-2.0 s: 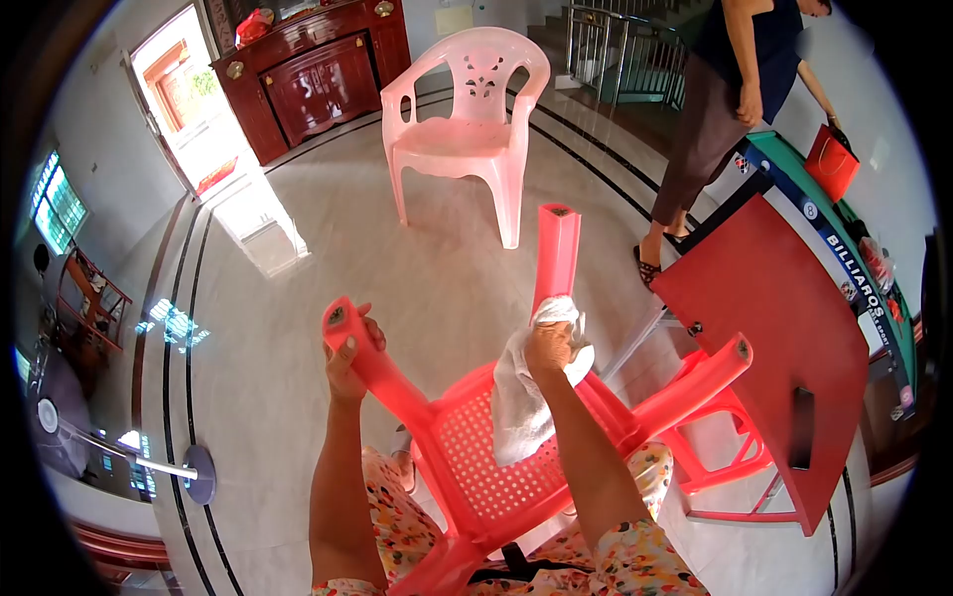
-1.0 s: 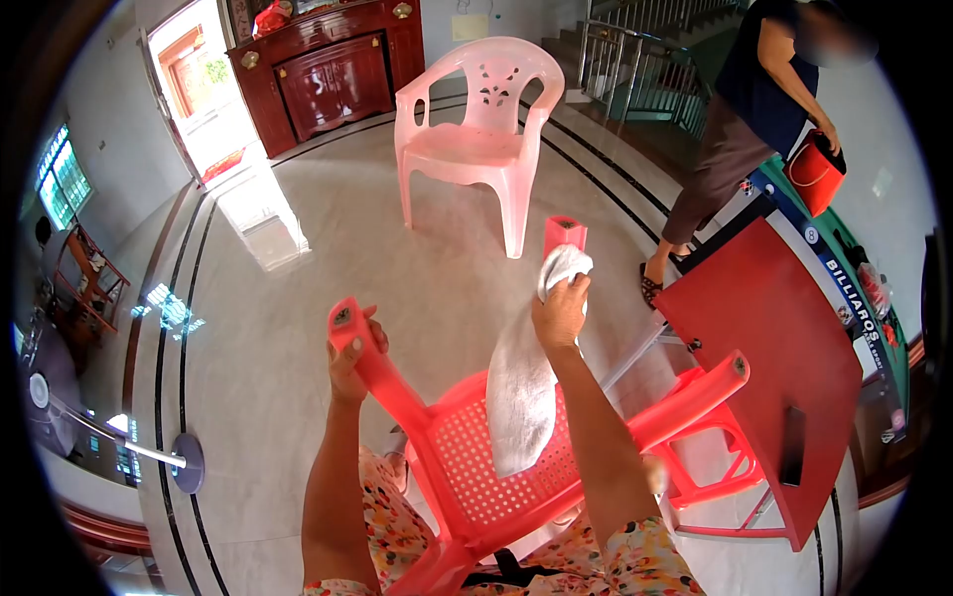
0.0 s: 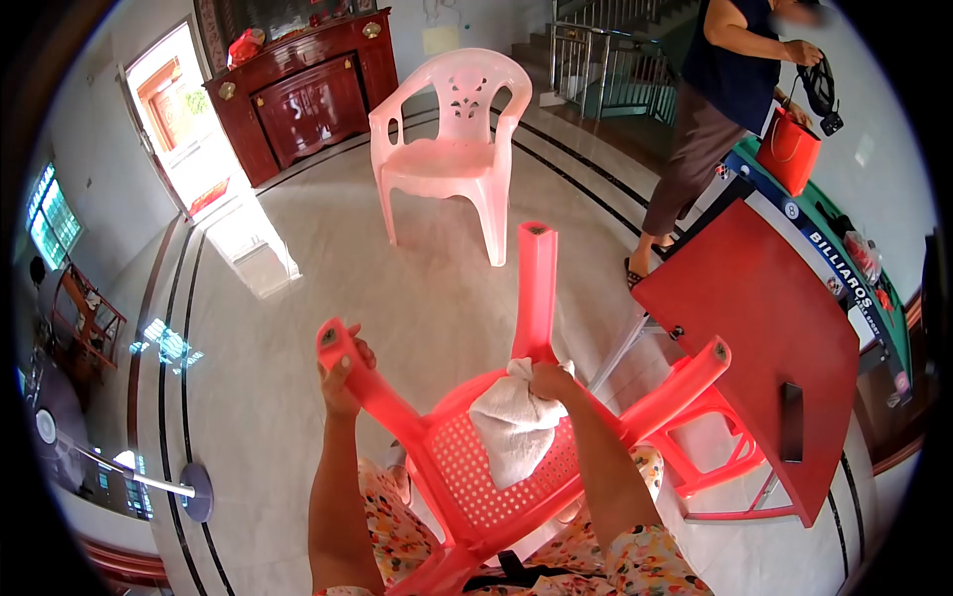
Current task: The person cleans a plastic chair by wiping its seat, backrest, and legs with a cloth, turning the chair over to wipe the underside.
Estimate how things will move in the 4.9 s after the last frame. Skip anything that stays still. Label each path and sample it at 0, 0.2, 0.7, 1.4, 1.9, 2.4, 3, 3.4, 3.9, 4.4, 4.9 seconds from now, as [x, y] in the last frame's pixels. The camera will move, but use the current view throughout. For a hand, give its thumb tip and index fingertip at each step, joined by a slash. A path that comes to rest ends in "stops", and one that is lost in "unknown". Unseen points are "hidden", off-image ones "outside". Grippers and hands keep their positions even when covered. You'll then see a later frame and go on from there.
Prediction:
red plastic armchair: [496, 457] [497, 461] [497, 459] [495, 455] [490, 457] [511, 449] [514, 447] [512, 450] [526, 448] [526, 454] [538, 452]
white cloth: [515, 419] [511, 421] [511, 417] [504, 450] [510, 428] [496, 461] [507, 448] [509, 458] [510, 459] [515, 456] [518, 455]
right hand: [531, 382]/[532, 377] [531, 391]/[539, 383] [523, 373]/[540, 358] [512, 413]/[508, 399] [527, 359]/[519, 334] [501, 433]/[490, 409] [534, 380]/[543, 367] [552, 395]/[562, 381] [552, 401]/[567, 385] [550, 400]/[576, 376] [751, 357]/[763, 330]

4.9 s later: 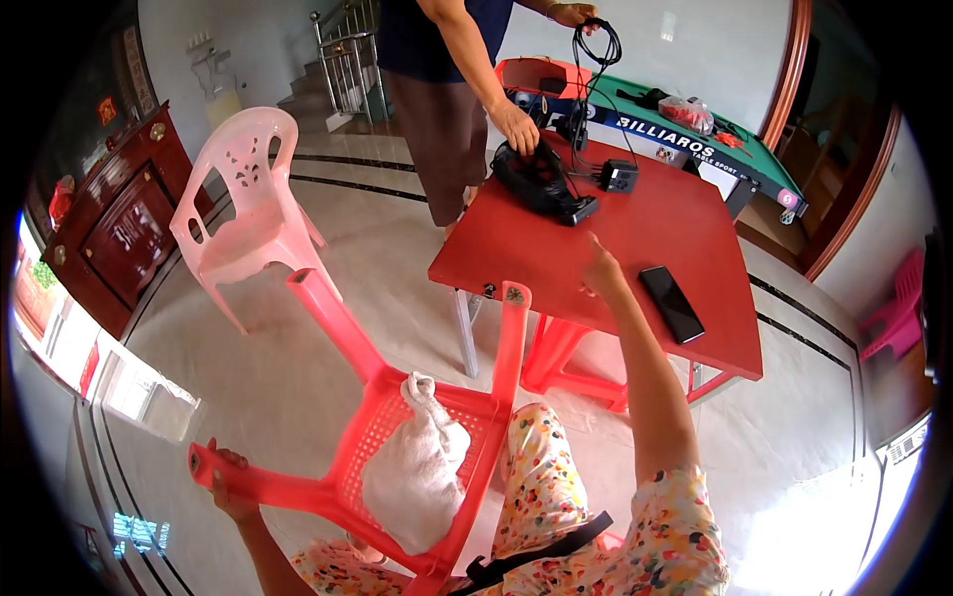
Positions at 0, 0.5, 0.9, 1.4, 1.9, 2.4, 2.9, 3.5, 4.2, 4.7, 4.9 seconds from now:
red plastic armchair: [417, 466] [417, 467] [404, 466] [387, 479] [363, 496] [374, 485] [375, 482] [373, 490] [388, 474] [383, 466] [375, 464]
white cloth: [415, 472] [415, 472] [415, 472] [410, 479] [408, 464] [423, 464] [433, 474] [417, 473] [439, 484] [523, 467] [564, 453]
left hand: [215, 470]/[212, 439] [213, 470]/[211, 438] [214, 472]/[211, 439] [216, 476]/[212, 445] [219, 473]/[214, 443] [217, 476]/[212, 446] [216, 476]/[212, 447] [217, 475]/[212, 445] [213, 472]/[210, 442] [193, 458]/[195, 437] [184, 461]/[187, 441]
right hand: [582, 271]/[585, 238] [570, 259]/[576, 228] [519, 408]/[513, 399] [392, 433]/[413, 394] [393, 387]/[388, 371] [428, 408]/[434, 394] [449, 422]/[443, 401] [379, 450]/[383, 407] [425, 457]/[414, 435] [544, 428]/[516, 418] [552, 425]/[530, 416]

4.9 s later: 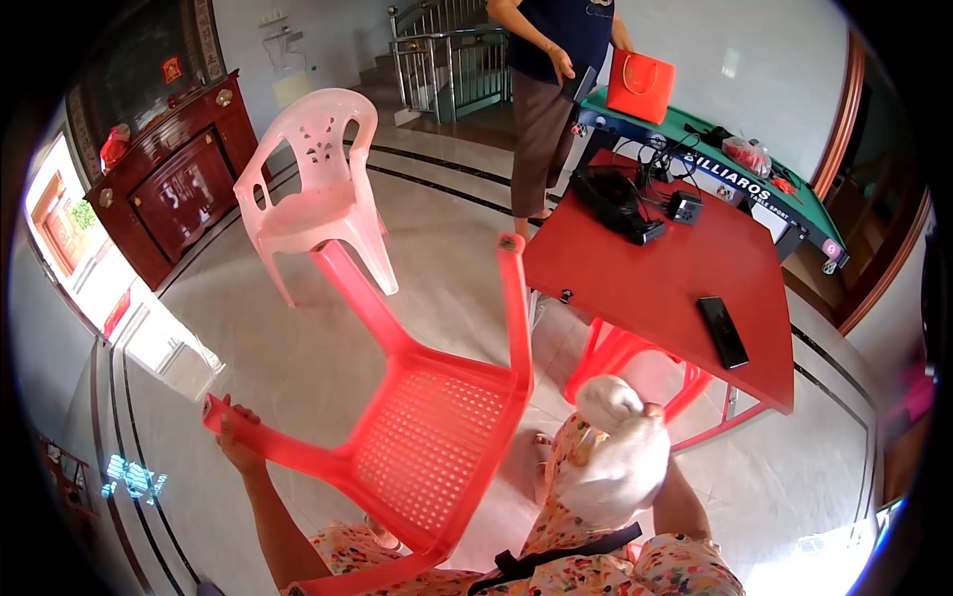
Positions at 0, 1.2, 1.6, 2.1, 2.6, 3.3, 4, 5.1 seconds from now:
red plastic armchair: [426, 447] [405, 429] [374, 425] [340, 422] [319, 407] [317, 407] [369, 414] [421, 395]
white cloth: [616, 456] [479, 464] [438, 449] [385, 418] [369, 395] [422, 461] [414, 518] [664, 284]
left hand: [223, 413]/[228, 395] [337, 527]/[330, 514] [384, 521]/[369, 513] [333, 511]/[305, 499] [312, 514]/[307, 506] [267, 357]/[282, 324] [436, 363]/[444, 358] [499, 399]/[499, 400]
right hand: [613, 425]/[592, 415] [476, 416]/[472, 417] [430, 395]/[429, 394] [382, 348]/[384, 351] [384, 329]/[370, 331] [428, 414]/[410, 424] [432, 468]/[419, 479] [660, 225]/[658, 221]

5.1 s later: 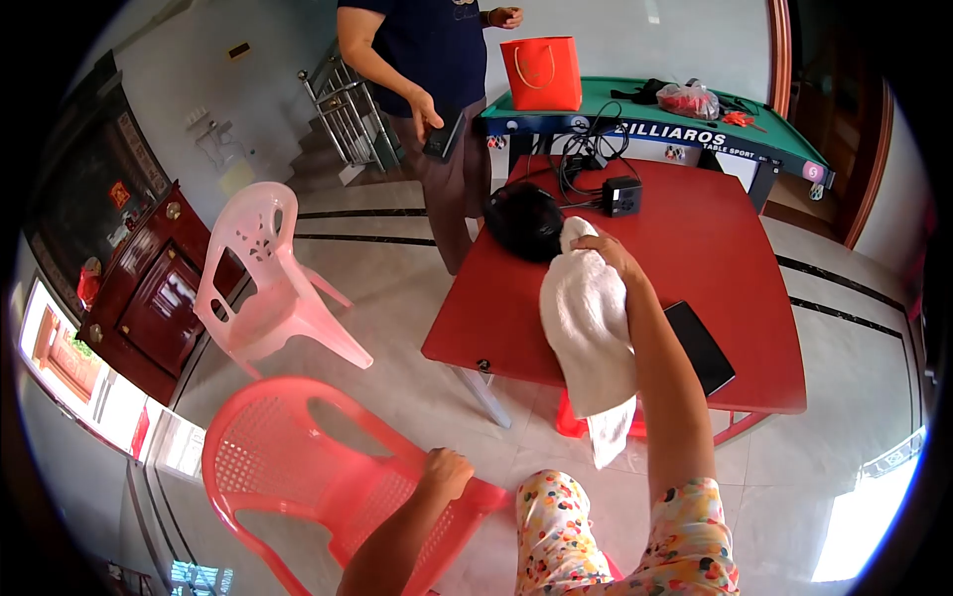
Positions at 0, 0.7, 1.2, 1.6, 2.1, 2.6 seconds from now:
red plastic armchair: [372, 492] [329, 531] [351, 512] [367, 517] [373, 516] [352, 477]
white cloth: [588, 328] [401, 526] [367, 535] [392, 535] [402, 548] [361, 509]
left hand: [450, 479]/[453, 478] [386, 541]/[374, 510] [373, 542]/[347, 521] [454, 569]/[426, 548] [462, 584]/[456, 564] [408, 554]/[404, 531]
right hand: [574, 246]/[575, 238] [391, 489]/[398, 475] [418, 465]/[441, 462] [453, 509]/[477, 510] [468, 536]/[491, 527] [506, 466]/[502, 453]

